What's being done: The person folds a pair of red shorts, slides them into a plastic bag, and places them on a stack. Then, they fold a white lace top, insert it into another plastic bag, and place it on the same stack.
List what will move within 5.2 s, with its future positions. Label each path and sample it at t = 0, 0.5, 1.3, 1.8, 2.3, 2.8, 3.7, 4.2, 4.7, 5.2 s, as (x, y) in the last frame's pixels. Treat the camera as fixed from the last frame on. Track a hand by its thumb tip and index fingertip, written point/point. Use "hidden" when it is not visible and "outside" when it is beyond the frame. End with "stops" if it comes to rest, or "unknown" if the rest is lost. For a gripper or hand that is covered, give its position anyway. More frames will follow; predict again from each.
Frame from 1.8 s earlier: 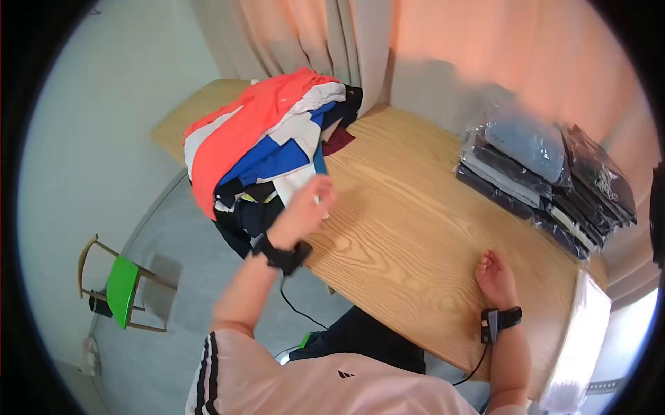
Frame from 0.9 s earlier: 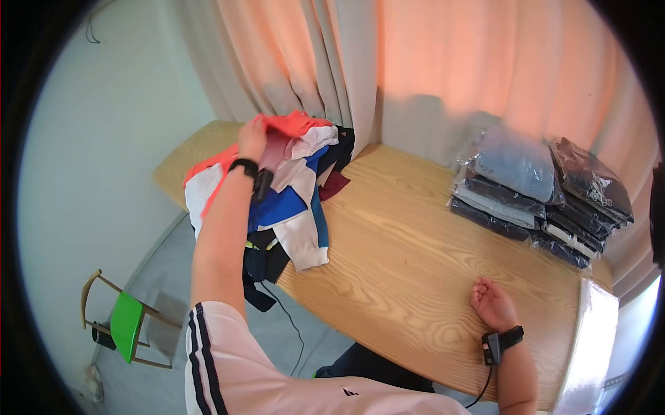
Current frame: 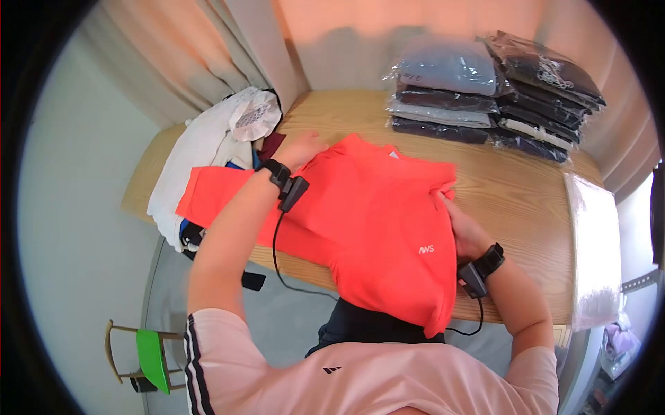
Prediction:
red pants: (374, 218) (389, 229) (167, 351) (188, 355) (204, 366) (209, 380) outside outside outside (225, 408)
left hand: (327, 147)/(319, 135) (365, 153)/(362, 143) unknown
right hand: (439, 194)/(414, 206) (429, 218)/(413, 212) (204, 338)/(197, 303) (191, 271)/(185, 260) (215, 281)/(204, 268) (225, 295)/(220, 285) (178, 413)/(172, 404) outside/(196, 409) (198, 362)/(192, 350) (209, 358)/(203, 349)

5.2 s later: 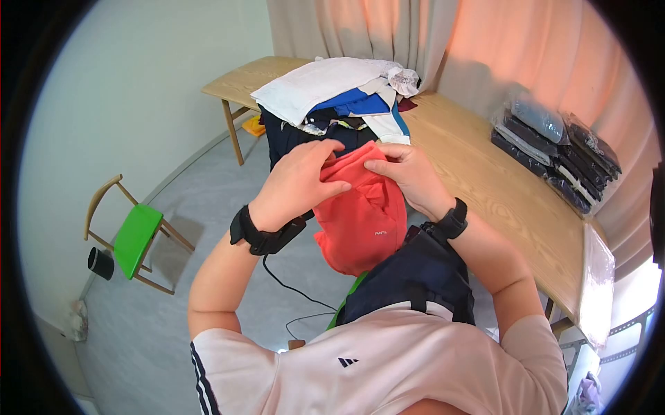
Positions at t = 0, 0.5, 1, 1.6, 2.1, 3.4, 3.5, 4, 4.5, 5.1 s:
red pants: (362, 213) (370, 208) (379, 213) (393, 216) (386, 182) (398, 111) (398, 110) (419, 107) (428, 119) (497, 158)
left hand: (345, 184)/(341, 153) (353, 152)/(356, 149) (362, 168)/(361, 169) (391, 186)/(375, 133) (386, 120)/(376, 108) outside outside unknown
right hand: (369, 164)/(361, 157) (388, 162)/(380, 152) (398, 169)/(390, 160) (401, 162)/(396, 154) (419, 149)/(424, 135) (410, 243)/(417, 239) (408, 244)/(416, 238) (393, 240)/(393, 238) (425, 231)/(428, 230) (590, 246)/(595, 230)

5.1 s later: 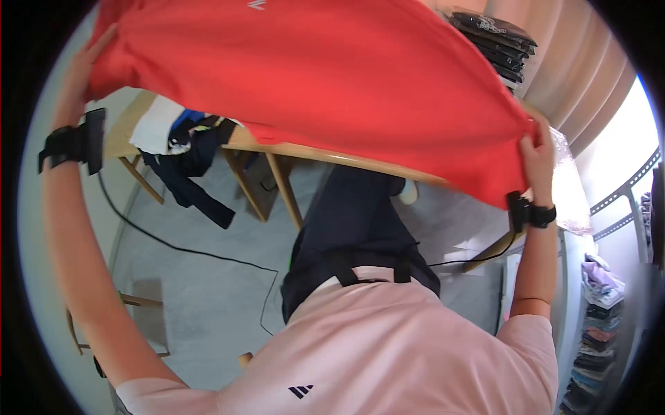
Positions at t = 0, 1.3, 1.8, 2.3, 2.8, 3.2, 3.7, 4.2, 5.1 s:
red pants: (322, 83) (387, 140) (391, 141) (391, 140) (389, 123) (381, 115) (386, 116) (385, 121) (390, 121)
left hand: (110, 34)/(114, 33) (248, 124)/(241, 116) (247, 124)/(241, 116) (245, 124)/(239, 117) (272, 92)/(265, 87) (371, 164)/(371, 144) (371, 157)/(372, 141) (339, 148)/(344, 137) (384, 158)/(385, 130)
right hand: (525, 133)/(524, 113) (498, 139)/(500, 136) (498, 136)/(505, 143) (499, 155)/(509, 165) (536, 153)/(540, 157) (398, 163)/(396, 143) (401, 159)/(399, 142) (430, 165)/(427, 148) (449, 145)/(456, 146)

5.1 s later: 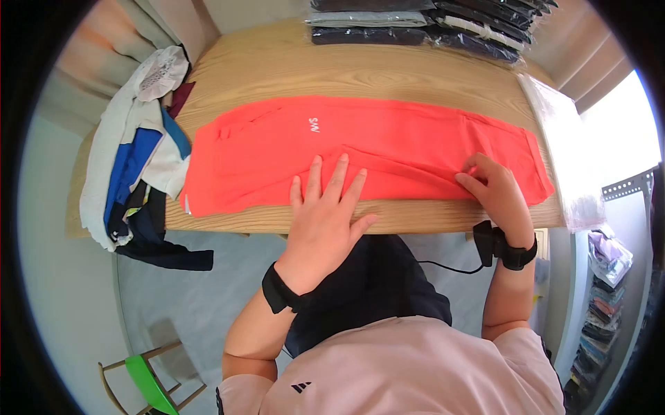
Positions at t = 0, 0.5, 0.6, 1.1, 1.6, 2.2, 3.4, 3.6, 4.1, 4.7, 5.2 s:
red pants: (366, 150) (379, 151) (380, 151) (375, 152) (337, 144) (321, 147) (328, 147) (325, 143) (403, 149) stops
left hand: (367, 217)/(361, 171) (370, 217)/(363, 175) (370, 216)/(364, 175) (369, 217)/(363, 175) (368, 218)/(360, 179) (369, 219)/(357, 190) (187, 173)/(188, 163) (165, 156)/(172, 142) (369, 152)/(374, 99) (364, 215)/(381, 175) (384, 223)/(371, 180)
right hand: (461, 177)/(468, 174) (540, 179)/(557, 176) (534, 179)/(547, 178) (556, 178)/(543, 164) (419, 172)/(415, 115) (388, 188)/(369, 161) (345, 207)/(355, 158) (347, 206)/(360, 158) (348, 207)/(361, 170) (456, 211)/(464, 178) (559, 170)/(569, 159)

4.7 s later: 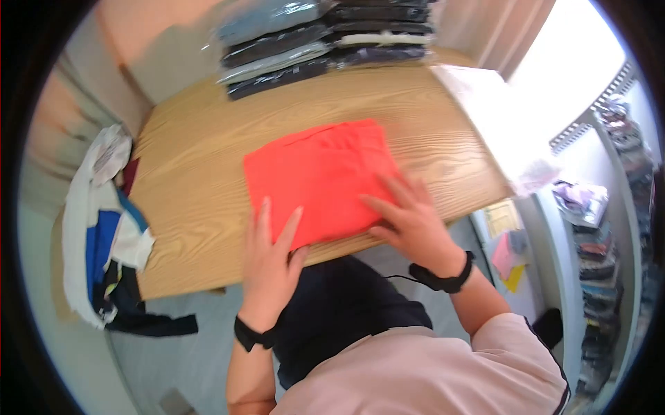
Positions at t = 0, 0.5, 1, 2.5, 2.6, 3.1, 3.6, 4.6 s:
red pants: (320, 182) (325, 182) (325, 182) (325, 182) (323, 183) (356, 196) (370, 199) (389, 206)
clear plastic bag: hidden (498, 117) (495, 116) (245, 216) (232, 222) (214, 211) (225, 181) (225, 181)
left hand: (296, 250)/(298, 210) (310, 252)/(292, 217) (308, 253)/(291, 218) (182, 265)/(169, 240) (170, 266)/(158, 243) (157, 247)/(148, 230) (287, 271)/(286, 237) (396, 172)/(395, 145)
right hand: (380, 221)/(375, 189) (489, 144)/(497, 129) (510, 130)/(509, 135) (399, 155)/(409, 133) (393, 170)/(407, 160) (416, 208)/(429, 182) (430, 159)/(426, 143) (422, 143)/(422, 140)

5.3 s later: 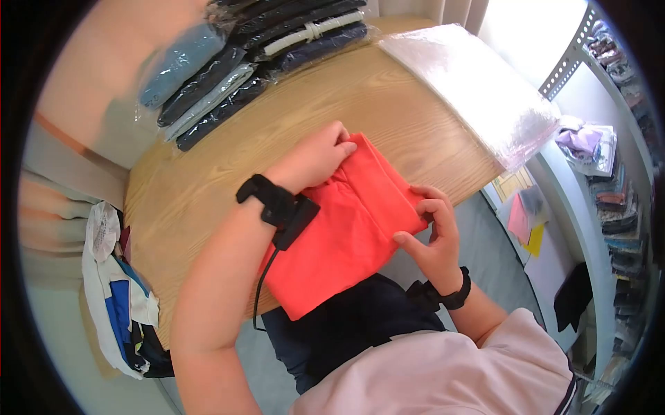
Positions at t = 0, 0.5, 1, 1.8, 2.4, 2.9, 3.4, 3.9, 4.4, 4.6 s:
red pants: (343, 226) (340, 224) (345, 229) (380, 247) (381, 267) (343, 265) (308, 290) (293, 308) (285, 312) (280, 319)
clear plastic bag: (203, 218) (203, 218) (203, 218) (203, 218) (203, 218) (203, 218) (210, 243) (202, 244) (205, 234) (210, 231)
left hand: (354, 150)/(345, 151) (350, 141)/(340, 145) (350, 145)/(338, 149) (364, 172)/(355, 184) (339, 201)/(348, 207) (223, 328)/(205, 307) (218, 326)/(200, 303) (207, 327)/(193, 303) (206, 326)/(181, 300) (212, 331)/(185, 308)
right hand: (393, 233)/(415, 213) (414, 215)/(422, 216) (405, 205)/(424, 195) (460, 246)/(410, 243) (425, 266)/(400, 247) (406, 254)/(375, 227) (369, 284)/(333, 251) (342, 304)/(307, 274) (300, 293)/(280, 294) (278, 288)/(261, 300)

